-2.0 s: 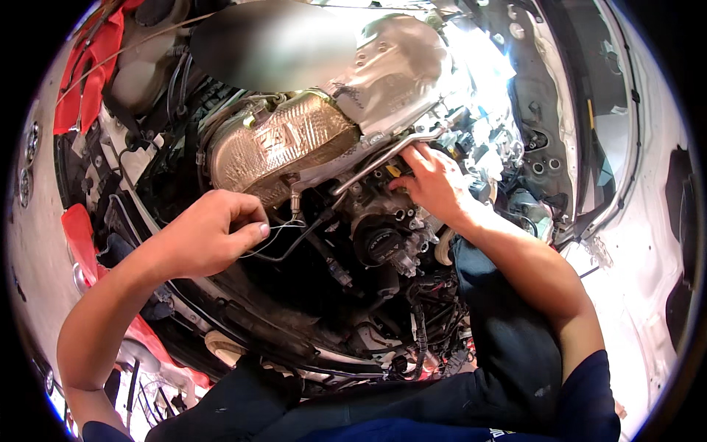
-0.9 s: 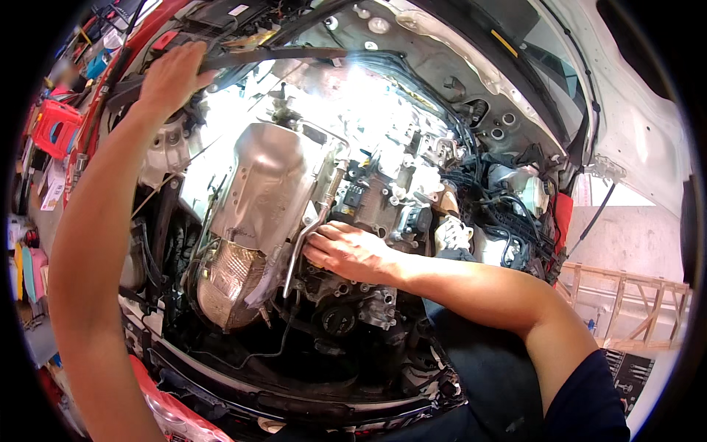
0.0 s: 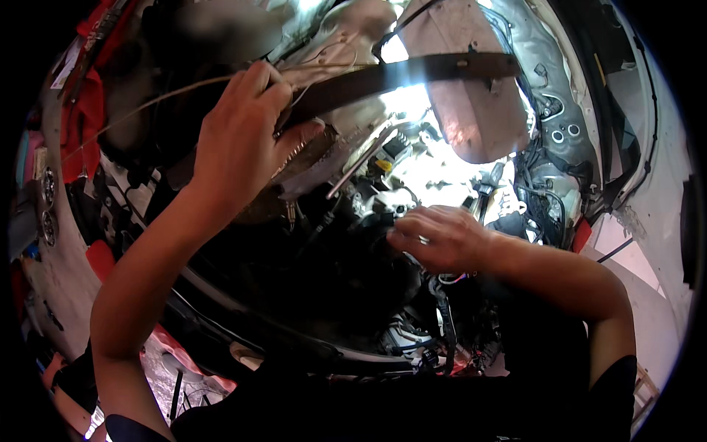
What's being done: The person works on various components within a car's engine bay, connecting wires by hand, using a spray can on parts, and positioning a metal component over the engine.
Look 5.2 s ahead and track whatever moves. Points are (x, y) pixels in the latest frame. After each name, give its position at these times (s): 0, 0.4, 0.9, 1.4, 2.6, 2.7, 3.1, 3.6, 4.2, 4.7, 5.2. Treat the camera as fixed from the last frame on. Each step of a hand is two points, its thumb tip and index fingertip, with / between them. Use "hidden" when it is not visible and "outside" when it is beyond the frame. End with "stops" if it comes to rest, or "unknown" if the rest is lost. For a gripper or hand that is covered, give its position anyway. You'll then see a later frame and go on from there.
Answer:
work lamp with a long flat bar handle: (442, 75) (471, 72) (468, 87) (446, 69) (459, 79) (452, 81) (456, 67) (500, 47) outside outside outside
thin bent metal wire: (304, 86) (317, 81) (334, 74) (319, 94) (327, 98) (314, 108) (354, 79) (356, 46) (357, 18) (354, 44) (346, 61)
left hand: (312, 122)/(281, 104) (330, 93)/(297, 75) (312, 111)/(269, 101) (292, 125)/(243, 128) (310, 141)/(281, 142) (308, 141)/(279, 142) (323, 113)/(298, 111) (363, 79)/(328, 85) (351, 47)/(338, 65) (351, 67)/(349, 79) (347, 69)/(343, 88)
right hand: (410, 241)/(389, 229) (394, 202)/(389, 165) (406, 218)/(389, 169) (413, 209)/(389, 150) (409, 232)/(379, 182) (409, 231)/(379, 179) (411, 231)/(379, 188) (424, 241)/(394, 201) (471, 124)/(477, 85) (473, 118)/(463, 101) (473, 119)/(461, 104)

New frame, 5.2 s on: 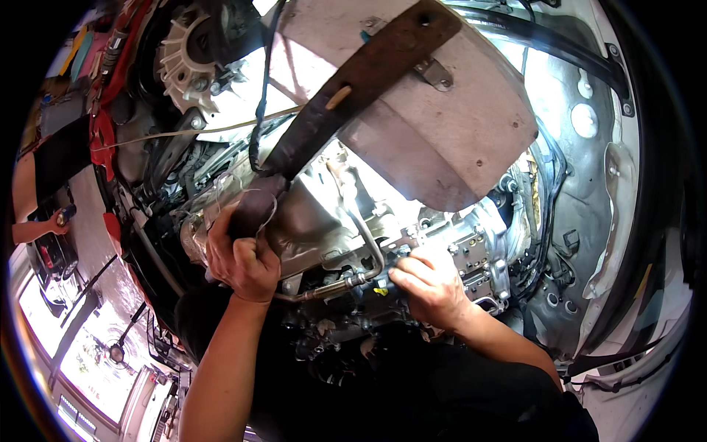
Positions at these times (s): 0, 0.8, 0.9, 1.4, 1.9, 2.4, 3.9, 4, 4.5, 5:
work lamp with a long flat bar handle: (398, 94) (373, 86) (389, 74) (342, 94) stops
blue spray can with a red straw: (66, 215) (66, 215) (66, 215) (66, 215) (90, 180) (493, 440) (462, 310) (460, 307) (483, 266) (460, 257)
left hand: (261, 223)/(248, 246) (259, 230)/(252, 237) (271, 218)/(263, 226) (132, 198)/(151, 204) (95, 154)/(93, 174) (474, 368)/(460, 314) (369, 309)/(370, 283) (370, 308)/(372, 282) stops
right hand: (408, 285)/(394, 272) (409, 285)/(393, 270) (418, 276)/(405, 262) (416, 261)/(409, 234) (404, 272)/(391, 244) (456, 380)/(513, 280) (427, 332)/(417, 301) (426, 330)/(418, 296) (465, 287)/(448, 245) (445, 275)/(430, 229)

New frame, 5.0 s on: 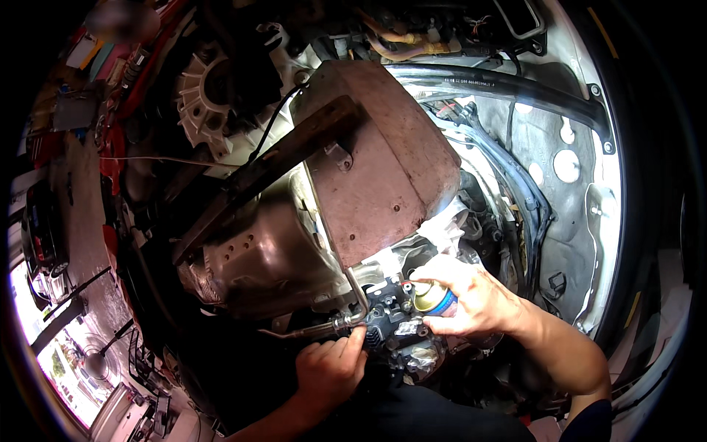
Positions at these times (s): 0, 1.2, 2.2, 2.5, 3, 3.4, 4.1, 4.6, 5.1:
work lamp with a long flat bar handle: (348, 155) (348, 155) (348, 155) (348, 155) (348, 155) (348, 155) (348, 155) (317, 126) (302, 209)
blue spray can with a red straw: (435, 299) (429, 300) (496, 357) (459, 420) (432, 406) (388, 428) (274, 438) (265, 422) (296, 426)
thin bent metal wire: hidden hidden hidden hidden hidden hidden hidden (240, 206) (186, 185)
left hand: (359, 353)/(361, 329) (360, 351)/(362, 326) (347, 363)/(333, 336) (323, 340)/(319, 318) (318, 346)/(322, 330) (335, 373)/(334, 329) (307, 411)/(307, 381) (240, 213)/(222, 160) (182, 222)/(178, 193)
right hand: (428, 319)/(414, 277) (421, 318)/(407, 274) (480, 345)/(492, 303) (439, 397)/(449, 377) (408, 386)/(404, 366) (408, 388)/(396, 374) (335, 425)/(312, 409) (304, 404)/(284, 386) (299, 389)/(284, 369)

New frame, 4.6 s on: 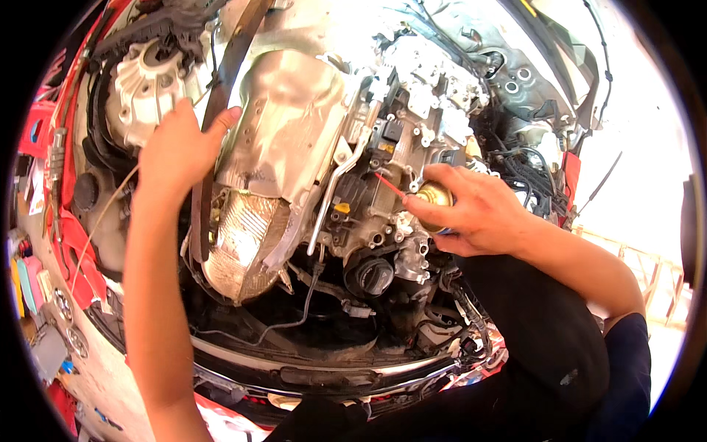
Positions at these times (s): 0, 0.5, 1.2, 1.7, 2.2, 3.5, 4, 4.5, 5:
work lamp with a long flat bar handle: (245, 31) (277, 65) (264, 172) (259, 147) (264, 137) (263, 137) (263, 139) stops
blue spray can with a red straw: (439, 209) (450, 204) (460, 193) (464, 200) hidden hidden hidden hidden hidden
thin bent metal wire: (225, 124) (165, 149) (96, 193) (106, 195) (115, 194) (114, 202) stops
left hand: (232, 111)/(186, 111) (181, 171)/(162, 158) (138, 253)/(124, 240) (142, 253)/(128, 241) (155, 253)/(134, 233) (156, 262)/(136, 239) stops
right hand: (439, 236)/(404, 206) (419, 241)/(387, 211) (393, 213)/(369, 185) (391, 222)/(365, 187) (393, 220)/(369, 185) (392, 217)/(369, 182) (392, 216)/(368, 180) (390, 213)/(370, 176) (387, 211)/(370, 172)

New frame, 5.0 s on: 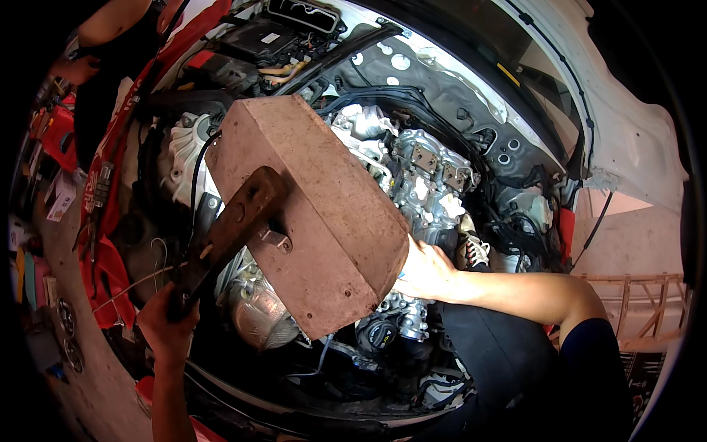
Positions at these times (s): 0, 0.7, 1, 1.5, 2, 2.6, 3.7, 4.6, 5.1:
work lamp with a long flat bar handle: (292, 218) (291, 218) (296, 221) (311, 186) (311, 227) (378, 176) (367, 144) stops
blue spray can with a red straw: hidden hidden hidden (534, 224) (474, 325) (445, 321) (420, 282) (404, 319) (437, 318)
thin bent metal wire: (162, 247) (159, 248) (162, 250) (160, 234) hidden hidden (345, 218) hidden hidden
right hand: (393, 281)/(380, 248) (399, 286)/(377, 258) (401, 285)/(384, 254) (542, 183)/(560, 147) (465, 325)/(461, 278) (444, 343)/(418, 325) (417, 301)/(394, 289) (411, 341)/(375, 320) (441, 339)/(409, 313)

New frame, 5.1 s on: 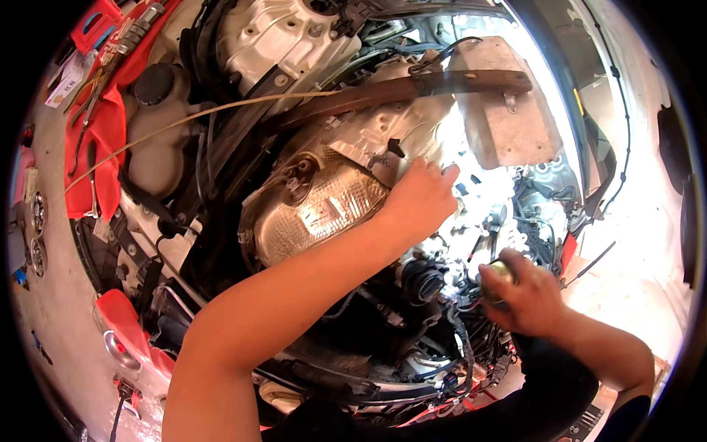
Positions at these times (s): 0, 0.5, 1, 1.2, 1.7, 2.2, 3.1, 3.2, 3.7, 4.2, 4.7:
blue spray can with a red straw: (499, 283) (472, 288) (465, 270) (455, 263) (459, 264) (447, 256) (610, 277) (534, 340) (427, 290) (419, 277) (408, 274)
left hand: (433, 205)/(431, 204) (428, 209)/(426, 211) (431, 220)/(424, 213) (430, 215)/(425, 210) (428, 212)/(427, 211) (431, 213)/(430, 211) (435, 203)/(430, 202) (436, 204)/(432, 200) (432, 206)/(431, 209) (434, 213)/(428, 209) (435, 211)/(429, 210)
right hand: (491, 305)/(479, 270) (451, 305)/(428, 285) (441, 292)/(421, 264) (435, 285)/(418, 252) (432, 280)/(413, 253) (431, 283)/(412, 247) (543, 297)/(575, 240) (496, 339)/(533, 289) (410, 292)/(441, 259) (404, 285)/(427, 245) (393, 278)/(412, 241)

